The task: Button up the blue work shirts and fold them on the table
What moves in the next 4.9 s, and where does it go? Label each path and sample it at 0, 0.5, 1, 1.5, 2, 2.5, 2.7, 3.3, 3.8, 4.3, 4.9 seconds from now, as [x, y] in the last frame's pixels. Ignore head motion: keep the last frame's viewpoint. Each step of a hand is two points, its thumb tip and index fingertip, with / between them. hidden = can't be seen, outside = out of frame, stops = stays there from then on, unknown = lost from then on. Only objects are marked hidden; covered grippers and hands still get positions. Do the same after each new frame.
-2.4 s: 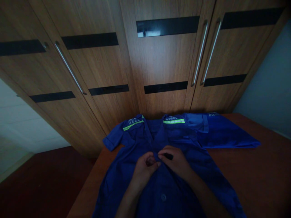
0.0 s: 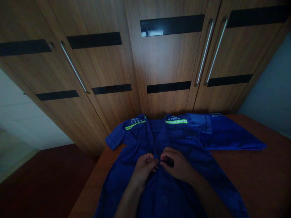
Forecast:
blue work shirt with reflective stripes: [164, 170] [164, 169] [164, 169] [163, 171] [162, 167] [163, 163] stops
left hand: [160, 160]/[155, 164] [160, 160]/[156, 163] [164, 163]/[158, 162] [156, 174]/[155, 163] [151, 146]/[154, 147] [156, 141]/[155, 142] [157, 139]/[155, 139] [159, 140]/[158, 139] stops
right hand: [164, 163]/[162, 163] [161, 159]/[163, 162] [164, 158]/[165, 160] [166, 165]/[167, 167] [156, 150]/[159, 146] [162, 143]/[158, 144] [161, 140]/[159, 141] [161, 139]/[160, 138] [161, 139]/[161, 137] [161, 140]/[158, 137] [163, 139]/[159, 139]

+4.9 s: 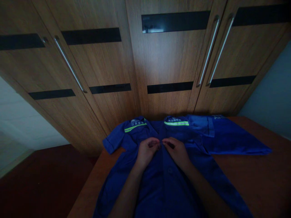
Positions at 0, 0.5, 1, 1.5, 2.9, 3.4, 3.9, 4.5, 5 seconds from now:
left hand: [161, 145]/[160, 143] [162, 146]/[161, 144] [162, 143]/[160, 144] [161, 144]/[159, 142] [159, 145]/[157, 145] [165, 147]/[163, 146] [163, 158]/[164, 159] [155, 138]/[156, 138] [159, 131]/[157, 131]
right hand: [164, 143]/[160, 143] [165, 142]/[161, 142] [163, 144]/[160, 144] [163, 142]/[161, 143] [164, 144]/[162, 146] [165, 142]/[164, 144] [167, 153]/[168, 157] [161, 138]/[160, 137] [161, 136]/[160, 133]

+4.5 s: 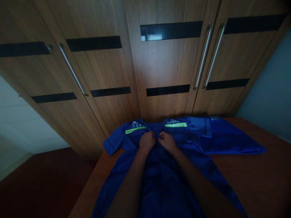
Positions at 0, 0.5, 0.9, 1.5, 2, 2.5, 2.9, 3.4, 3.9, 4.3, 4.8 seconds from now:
left hand: [154, 139]/[155, 139] [158, 132]/[156, 132] [158, 131]/[155, 130] [158, 132]/[158, 131] [158, 135]/[160, 132] [158, 132]/[157, 132] [160, 134]/[159, 132] [161, 134]/[159, 133] [158, 139]/[159, 135] [149, 135]/[152, 130] [155, 138]/[157, 135]
right hand: [160, 139]/[159, 138] [160, 137]/[159, 134] [162, 134]/[160, 131] [162, 135]/[160, 131] [159, 139]/[159, 131] [157, 140]/[157, 131] [162, 135]/[160, 134] [163, 133]/[163, 134] [162, 136]/[163, 139] [163, 148]/[163, 150] [166, 138]/[167, 145]

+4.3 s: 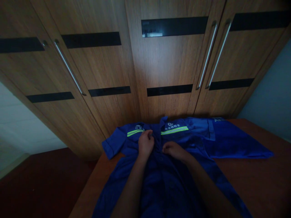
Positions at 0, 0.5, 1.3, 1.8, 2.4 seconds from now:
left hand: [150, 138]/[153, 132] [156, 141]/[158, 137] [157, 134]/[157, 137] [154, 130]/[153, 132] [158, 131]/[156, 131]
right hand: [164, 152]/[164, 153] [168, 141]/[169, 148] [163, 145]/[157, 137] [164, 135]/[162, 132] [162, 136]/[161, 132]

